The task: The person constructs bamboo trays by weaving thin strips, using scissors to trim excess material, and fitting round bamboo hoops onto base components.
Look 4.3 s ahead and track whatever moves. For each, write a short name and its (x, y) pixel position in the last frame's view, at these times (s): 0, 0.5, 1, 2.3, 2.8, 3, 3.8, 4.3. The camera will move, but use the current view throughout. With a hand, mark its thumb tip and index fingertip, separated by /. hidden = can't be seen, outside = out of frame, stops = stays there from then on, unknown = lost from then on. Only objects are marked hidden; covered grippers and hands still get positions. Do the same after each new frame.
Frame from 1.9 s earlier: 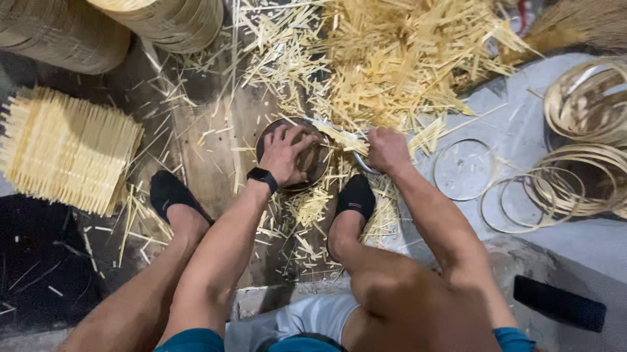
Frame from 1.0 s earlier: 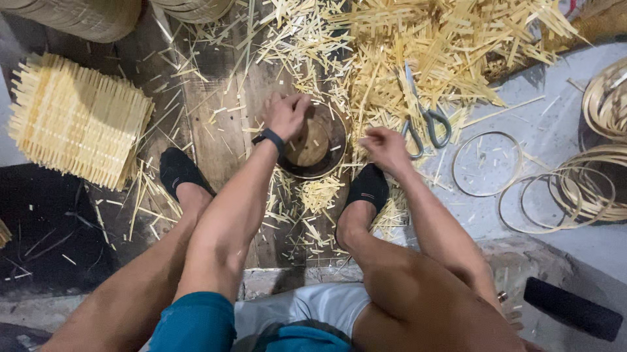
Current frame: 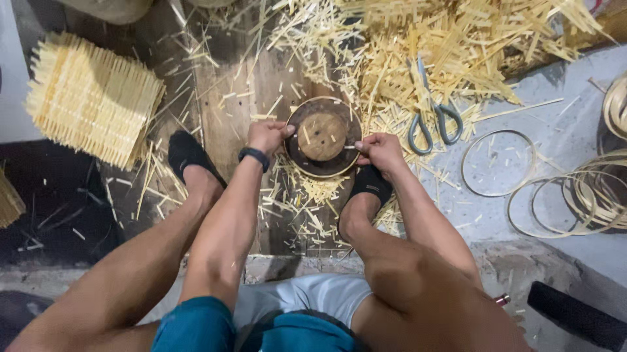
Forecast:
round dark wooden mold: (322, 137) (324, 126) (352, 125) (433, 133) (429, 134) (430, 134) (315, 118) (309, 116)
round rimmed bamboo tray: (322, 138) (324, 127) (341, 121) outside hidden hidden hidden hidden
left hand: (293, 126)/(291, 124) (305, 151)/(307, 148) (335, 139)/(331, 114) (243, 31)/(250, 32) unknown
right hand: (357, 144)/(361, 145) (353, 147)/(355, 151) (344, 141)/(364, 117) (412, 143)/(454, 114) (411, 143)/(450, 113) (410, 143)/(448, 113) (341, 129)/(338, 121) (352, 143)/(349, 145)

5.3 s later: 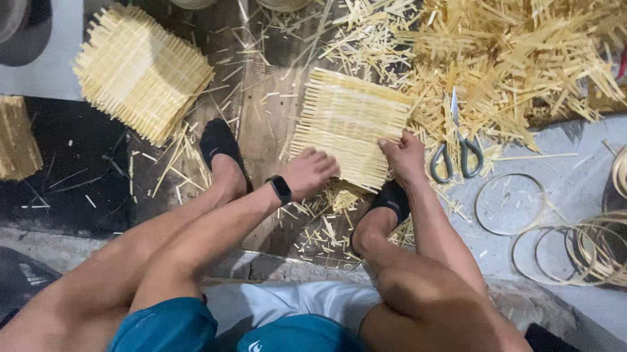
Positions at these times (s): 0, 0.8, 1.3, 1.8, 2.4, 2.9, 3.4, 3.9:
thin bamboo hoop: (510, 204) (510, 204) (509, 148) (402, 152) (357, 107) (362, 113) (399, 191) (392, 200)
left hand: (326, 175)/(337, 161) (284, 113)/(261, 96) (349, 108)/(351, 108) (350, 104)/(363, 122) (298, 72)/(322, 81) (337, 73)/(355, 75) (342, 101)/(346, 158) (340, 106)/(345, 155)
right hand: (383, 138)/(384, 133) (478, 191)/(498, 190) (534, 186)/(528, 183) (492, 117)/(470, 146) (370, 185)/(375, 176) (352, 178)/(336, 172) (358, 167)/(352, 160) (363, 158)/(366, 156)

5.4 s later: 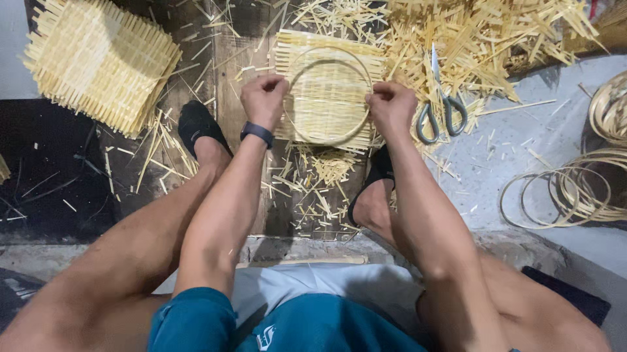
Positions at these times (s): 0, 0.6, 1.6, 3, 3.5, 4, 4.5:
large metal scissors: (438, 99) (438, 99) (438, 99) (438, 99) (433, 103) (423, 156) (424, 111)
round dark wooden mold: hidden hidden hidden (344, 95) (317, 94) (332, 93) (333, 91)
thin bamboo hoop: (328, 95) (328, 95) (339, 92) (347, 72) (317, 97) (331, 95) (333, 93)
woven bamboo mat: (328, 90) (328, 90) (343, 85) (347, 70) (320, 99) (331, 93) (331, 89)
left hand: (284, 79)/(281, 74) (287, 86)/(283, 82) (327, 61)/(326, 50) (352, 64)/(345, 36) (297, 128)/(301, 119) (344, 121)/(345, 74) (345, 127)/(350, 78)
right hand: (370, 94)/(375, 89) (369, 96)/(372, 92) (323, 132)/(339, 89) (499, 84)/(503, 86) (425, 138)/(442, 123) (431, 159)/(434, 157) (408, 133)/(420, 141)

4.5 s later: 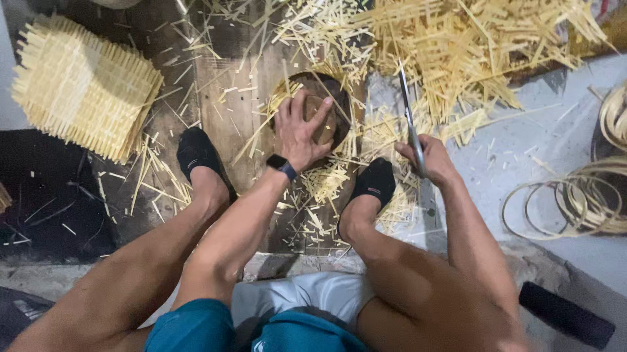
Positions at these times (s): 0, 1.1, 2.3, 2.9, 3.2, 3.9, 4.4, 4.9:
large metal scissors: (411, 127) (366, 131) (379, 122) (369, 117) stops
round dark wooden mold: (313, 111) (310, 122) (315, 125) stops
thin bamboo hoop: (313, 113) (310, 123) (315, 126) stops
woven bamboo mat: (311, 110) (306, 121) (312, 123) (315, 127) (312, 126) hidden hidden hidden
left hand: (329, 146)/(329, 99) (335, 143)/(305, 98) (331, 152)/(318, 103) (316, 160)/(337, 114) (329, 149)/(301, 99) (320, 154)/(320, 104) (328, 156)/(311, 102) (330, 157)/(326, 105)
right hand: (396, 149)/(409, 157) (377, 145)/(392, 138) (390, 135)/(402, 127) (380, 132)/(398, 121) (382, 135)/(400, 122) (382, 133)/(395, 123) (384, 135)/(399, 124) (377, 136)/(396, 120)

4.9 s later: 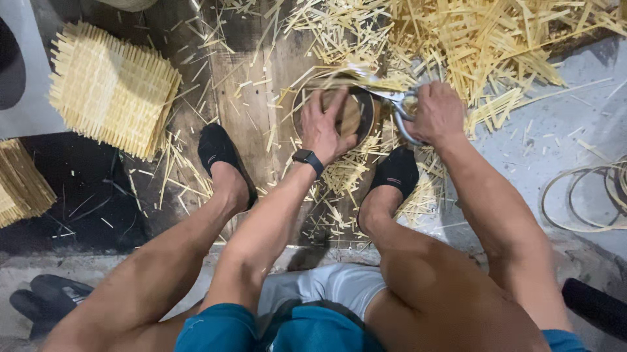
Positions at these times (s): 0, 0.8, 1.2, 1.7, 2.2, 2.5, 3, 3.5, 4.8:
large metal scissors: (395, 100) (400, 99) (412, 94) (441, 91) stops
round dark wooden mold: (335, 112) (336, 114) (333, 112) (344, 122) (343, 119) (345, 120) (345, 111) (370, 119) (354, 115)
thin bamboo hoop: (335, 113) (336, 115) (333, 113) (344, 122) (343, 119) (345, 120) (345, 111) (364, 112) hidden
left hand: (353, 141)/(346, 87) (338, 148)/(358, 105) (342, 134)/(348, 89) (353, 80)/(346, 77) (309, 81)/(305, 82) (311, 113)/(305, 111) (321, 137)/(325, 137) (351, 131)/(344, 104) unknown
right hand: (404, 117)/(424, 98) (409, 115)/(427, 99) (422, 110)/(429, 105) (382, 121)/(385, 120) (378, 127)/(382, 130) (379, 130)/(382, 129) (370, 138)/(369, 141) (361, 135)/(384, 110) (391, 125)/(379, 129)

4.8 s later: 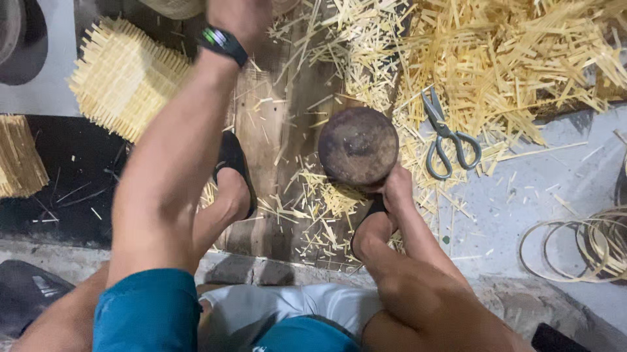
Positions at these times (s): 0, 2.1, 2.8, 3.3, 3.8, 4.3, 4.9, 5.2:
round dark wooden mold: (358, 147) (336, 151) stops
woven bamboo mat: (127, 78) (127, 78) (127, 78) (127, 78) (127, 78) (127, 78) (140, 87) (140, 82)
right hand: (389, 161)/(376, 164) (408, 129)/(415, 130) outside unknown

